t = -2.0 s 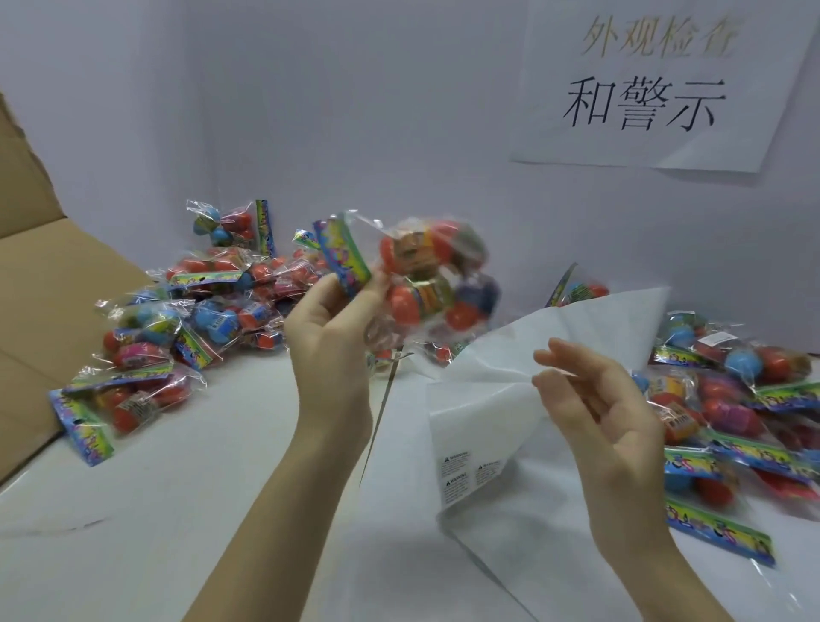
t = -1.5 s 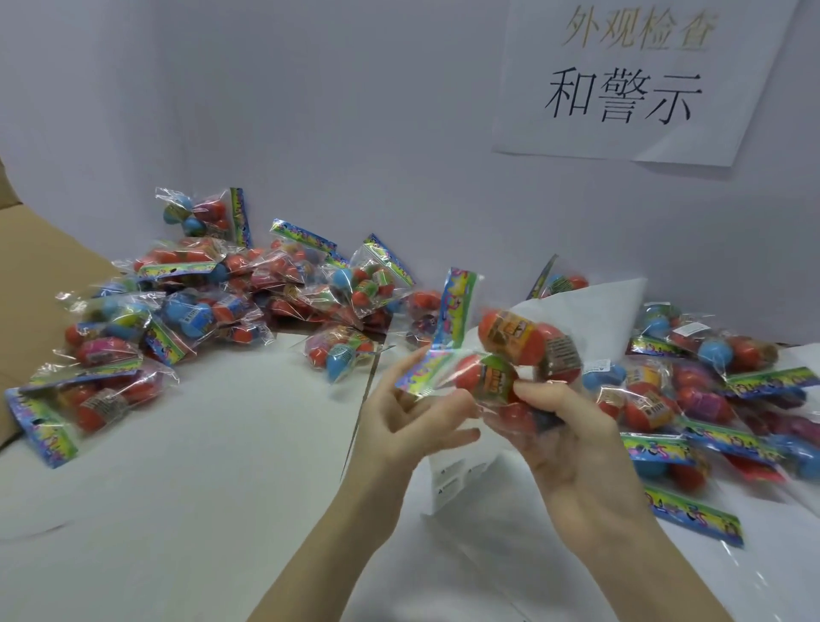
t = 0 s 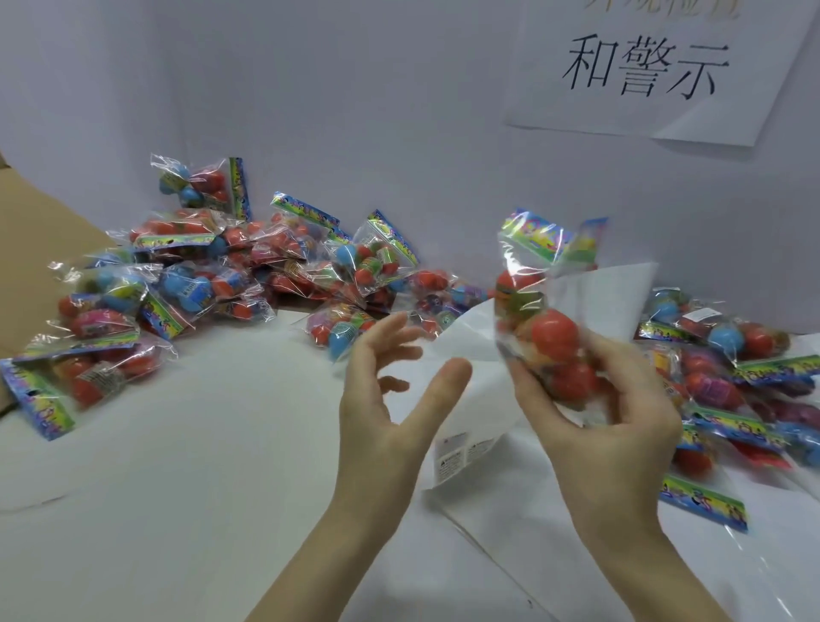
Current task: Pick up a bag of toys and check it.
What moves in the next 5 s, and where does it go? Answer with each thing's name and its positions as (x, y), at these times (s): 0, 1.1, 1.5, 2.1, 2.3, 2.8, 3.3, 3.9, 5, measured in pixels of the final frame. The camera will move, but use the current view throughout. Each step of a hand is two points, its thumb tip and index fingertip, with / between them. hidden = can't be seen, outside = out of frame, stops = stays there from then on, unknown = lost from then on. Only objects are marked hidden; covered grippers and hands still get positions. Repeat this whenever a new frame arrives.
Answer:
clear bag of red toy eggs: (548, 314) (433, 325) (442, 332) (434, 326) (434, 328) (412, 333) (404, 333) (448, 327) (400, 343)
white sticker backing sheet: (471, 398) (471, 398) (471, 398) (471, 398) (471, 398) (471, 398) (471, 398) (471, 398) (505, 360)
left hand: (473, 373)/(428, 315) (462, 369)/(453, 338) (465, 379)/(466, 342) (440, 355)/(471, 331) (446, 356)/(464, 326) (451, 366)/(465, 345) (449, 353)/(459, 339) (483, 398)/(479, 354) (425, 359)/(447, 353)
right hand: (504, 361)/(535, 335) (521, 356)/(524, 348) (524, 362)/(505, 336) (476, 378)/(485, 345) (453, 387)/(478, 348) (467, 386)/(472, 352) (452, 391)/(467, 376) (484, 363)/(479, 350) (453, 410)/(458, 393)

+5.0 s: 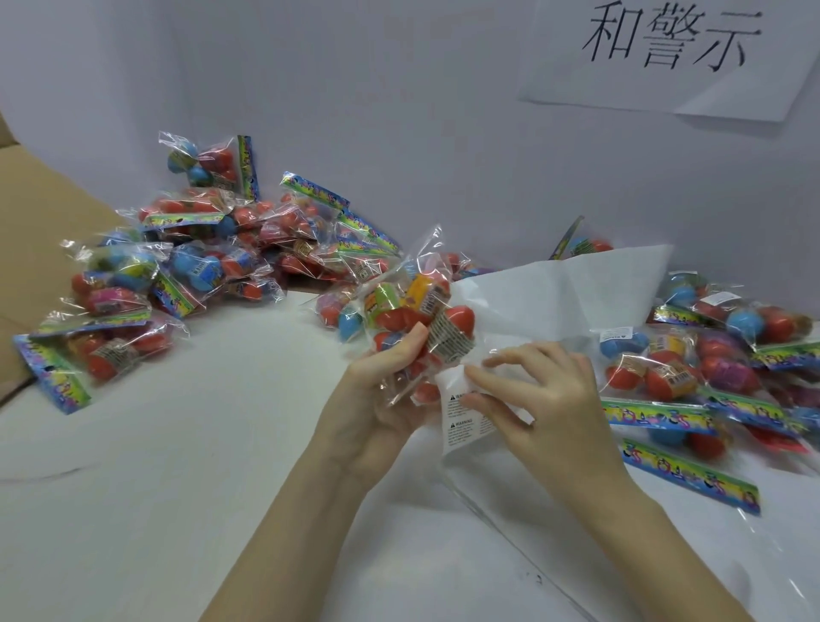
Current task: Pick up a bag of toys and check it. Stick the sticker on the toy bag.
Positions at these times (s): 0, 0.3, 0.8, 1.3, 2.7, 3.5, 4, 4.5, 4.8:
clear bag of red toy eggs: (413, 321) (415, 328) (426, 326) (423, 335) (424, 344) (422, 343) (387, 308) (428, 313) (447, 319)
white sticker backing sheet: (519, 340) (511, 344) (520, 346) (518, 345) (513, 343) (508, 342) (564, 295) stops
small white warning sticker: hidden hidden hidden hidden (469, 399) (468, 395) (538, 355) (519, 356) (500, 366)
left hand: (438, 337)/(460, 332) (435, 337)/(463, 333) (444, 346)/(460, 341) (437, 342)/(454, 337) (438, 346)/(457, 328) (433, 343)/(456, 323) (423, 326)/(425, 317) (448, 344)/(454, 323) (474, 358)/(470, 334)
right hand: (464, 390)/(469, 374) (469, 394)/(464, 374) (470, 391)/(468, 379) (473, 379)/(480, 381) (471, 399)/(460, 390) (475, 385)/(470, 393) (532, 370)/(540, 344) (533, 344)/(496, 338) (505, 357)/(506, 304)

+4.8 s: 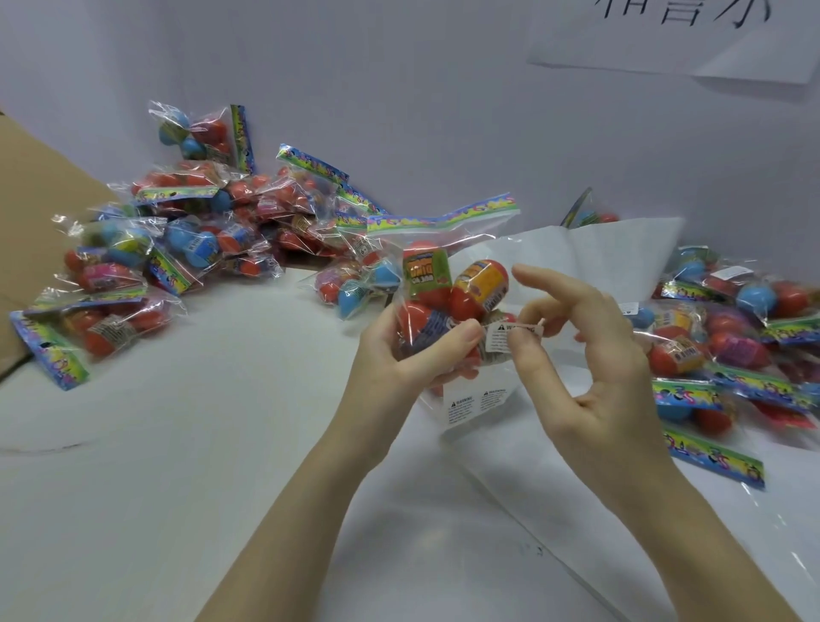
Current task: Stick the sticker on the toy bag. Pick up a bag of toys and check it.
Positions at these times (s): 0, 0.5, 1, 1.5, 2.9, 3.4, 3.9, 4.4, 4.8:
clear bag of red toy eggs: (448, 289) (451, 286) (467, 285) (519, 289) (777, 301) stops
clear bag of red toy eggs: hidden hidden hidden hidden (519, 346) (509, 358) (503, 346) (503, 321) (530, 314)
left hand: (477, 331)/(473, 307) (519, 349)/(478, 304) (512, 369)/(497, 316) (454, 298)/(463, 307) (499, 348)/(501, 336) (521, 361)/(504, 325) (527, 361)/(518, 353) (521, 341)/(500, 309) (531, 371)/(525, 319)
right hand: (509, 329)/(512, 272) (498, 332)/(540, 254) (524, 321)/(474, 346) (584, 285)/(542, 315) (496, 377)/(494, 356) (508, 359)/(502, 328) (486, 379)/(480, 333) (491, 360)/(484, 318) (485, 333)/(537, 263)

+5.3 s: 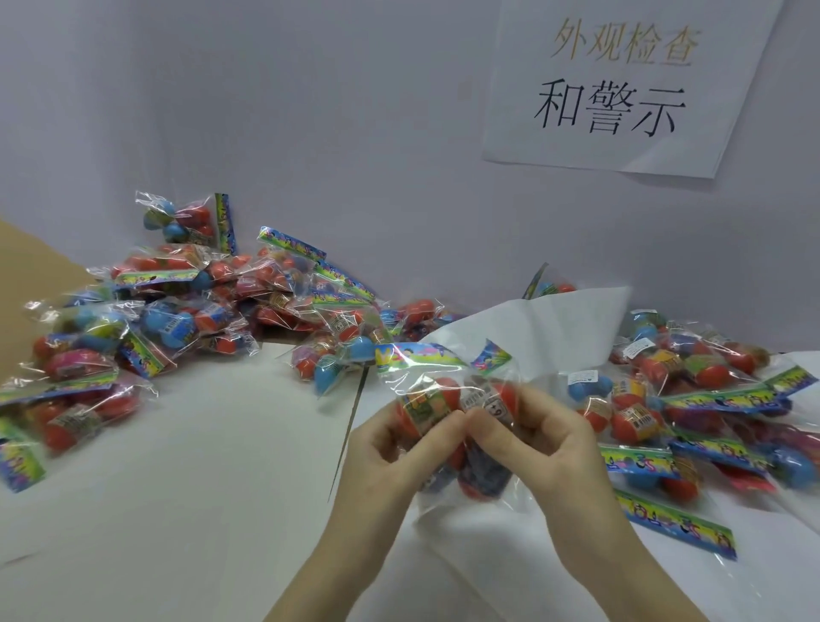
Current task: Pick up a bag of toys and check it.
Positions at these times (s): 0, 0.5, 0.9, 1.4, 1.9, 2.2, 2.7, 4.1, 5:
clear bag of red toy eggs: (451, 417) (434, 380) (479, 378) (426, 385) (433, 391) (427, 394) (395, 386) (474, 347) (388, 353)
white sticker backing sheet: (538, 346) (538, 346) (538, 346) (538, 346) (538, 346) (538, 346) (538, 346) (538, 346) (485, 407)
left hand: (472, 425)/(475, 408) (433, 401)/(457, 391) (442, 398)/(420, 371) (430, 400)/(443, 377) (432, 401)/(445, 388) (438, 414)/(456, 391) (421, 388)/(453, 377) (461, 448)/(449, 348) (431, 413)/(441, 400)
right hand: (454, 437)/(448, 395) (479, 423)/(448, 387) (464, 412)/(504, 353) (487, 389)/(490, 356) (496, 395)/(486, 384) (509, 382)/(505, 381) (443, 429)/(441, 403) (467, 406)/(503, 363) (469, 459)/(487, 402)

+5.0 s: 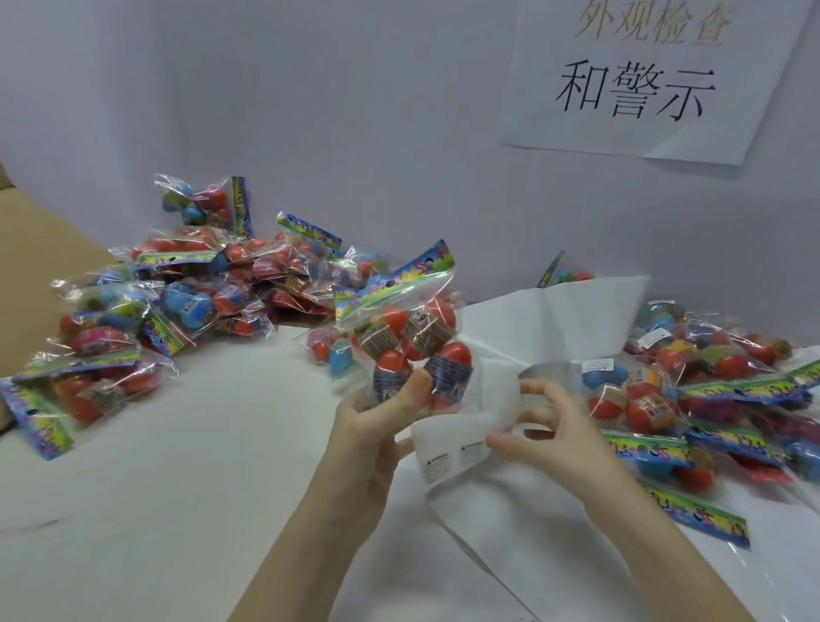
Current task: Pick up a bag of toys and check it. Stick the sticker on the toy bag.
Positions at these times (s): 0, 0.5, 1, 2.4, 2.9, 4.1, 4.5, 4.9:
clear bag of red toy eggs: (407, 333) (385, 345) (382, 359) (381, 363) (377, 362) (368, 365) (356, 356) (388, 319)
white sticker backing sheet: (500, 391) (481, 397) (472, 405) (465, 409) (464, 406) (454, 410) stops
small white warning sticker: hidden (497, 422) (497, 422) (487, 430) (483, 432) (476, 432) (520, 388) (572, 355)
left hand: (451, 392)/(458, 382) (420, 369)/(436, 377) (410, 368)/(424, 374) (405, 367)/(414, 378) (399, 365)/(410, 376) (390, 367)/(402, 378) (384, 358)/(390, 367) (411, 370)/(421, 375)
right hand: (482, 442)/(501, 387) (496, 418)/(494, 389) (483, 424)/(485, 404) (486, 428)/(473, 405) (490, 428)/(469, 415) (479, 424)/(466, 421) (503, 389)/(517, 390) (581, 359)/(577, 336)

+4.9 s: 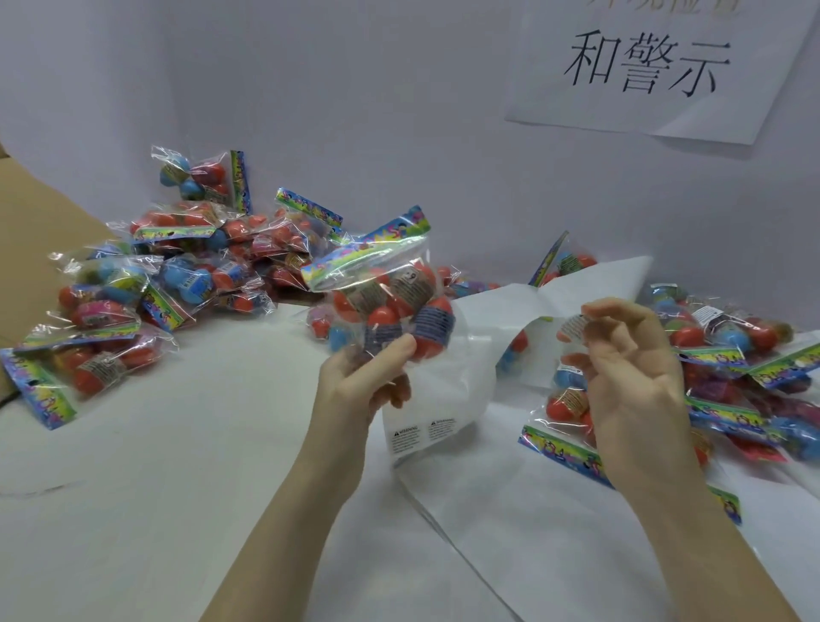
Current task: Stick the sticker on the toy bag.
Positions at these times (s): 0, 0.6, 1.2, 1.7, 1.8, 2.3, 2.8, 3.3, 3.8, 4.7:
clear bag of red toy eggs: (388, 292) (436, 327) (448, 329) (446, 331) (444, 332) (438, 308) (453, 342) (479, 354) (447, 343) (736, 416)
small white warning sticker: (573, 330) (492, 374) (495, 375) (488, 385) (487, 383) hidden hidden hidden hidden hidden
left hand: (410, 343)/(421, 349) (471, 383)/(473, 367) (496, 395)/(477, 373) (482, 391)/(483, 371) (487, 387)/(479, 374) (471, 350)/(469, 336) (482, 377)/(471, 356) (488, 381)/(493, 371) (483, 374)/(458, 348) (401, 344)/(363, 412)
right hand: (582, 336)/(578, 311) (496, 362)/(480, 358) (481, 370)/(492, 326) (500, 361)/(462, 371) (501, 360)/(460, 369) (427, 406)/(445, 356) (461, 406)/(453, 368) (478, 409)/(463, 388) (497, 372)/(461, 366) (538, 334)/(549, 305)

